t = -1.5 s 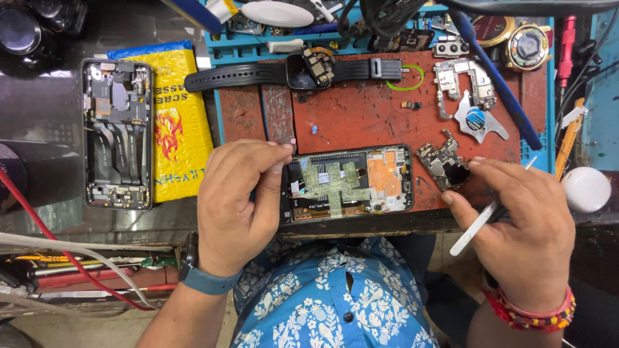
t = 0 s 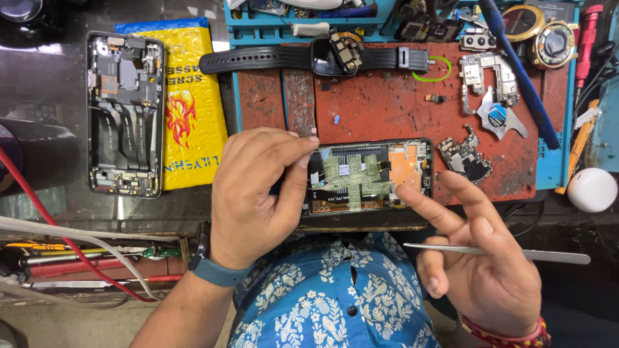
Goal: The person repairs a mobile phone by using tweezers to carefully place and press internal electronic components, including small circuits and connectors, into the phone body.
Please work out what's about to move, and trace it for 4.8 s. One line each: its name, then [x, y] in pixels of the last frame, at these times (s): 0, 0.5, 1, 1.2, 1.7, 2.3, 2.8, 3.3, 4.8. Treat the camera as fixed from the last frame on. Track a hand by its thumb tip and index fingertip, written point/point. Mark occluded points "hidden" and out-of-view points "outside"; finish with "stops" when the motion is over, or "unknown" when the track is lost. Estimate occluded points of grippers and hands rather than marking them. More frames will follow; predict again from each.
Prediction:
silver metal tweezers: [497, 252] [561, 267] [531, 273] [520, 276] [495, 281] [558, 259] [613, 239] [579, 248] [526, 172]
right hand: [488, 218]/[446, 172] [602, 248]/[540, 203] [432, 334]/[408, 315] [432, 344]/[408, 333] [457, 274]/[453, 250] [460, 196]/[496, 169] [610, 224]/[557, 201] outside/[558, 242] [513, 128]/[522, 122]

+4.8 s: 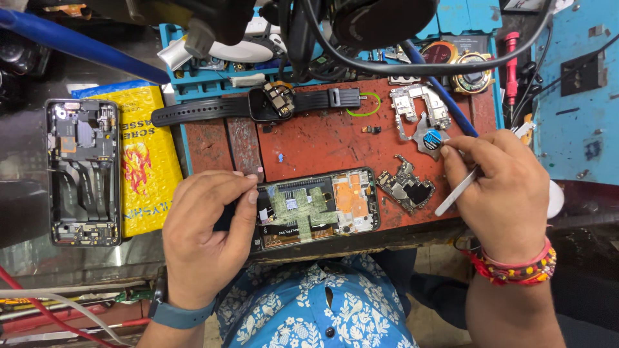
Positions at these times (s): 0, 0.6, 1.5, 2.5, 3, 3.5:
silver metal tweezers: [462, 187] [475, 192] [401, 176] [402, 172] [330, 180] [282, 161]
small black and copper flex connector: [371, 130] [371, 130] [371, 129] [372, 139] [296, 131] [253, 112]
right hand: [445, 148]/[451, 142] [459, 148]/[466, 144] [376, 151]/[382, 130] [375, 145]/[376, 131] [298, 141]/[299, 128] [254, 120]/[257, 108]

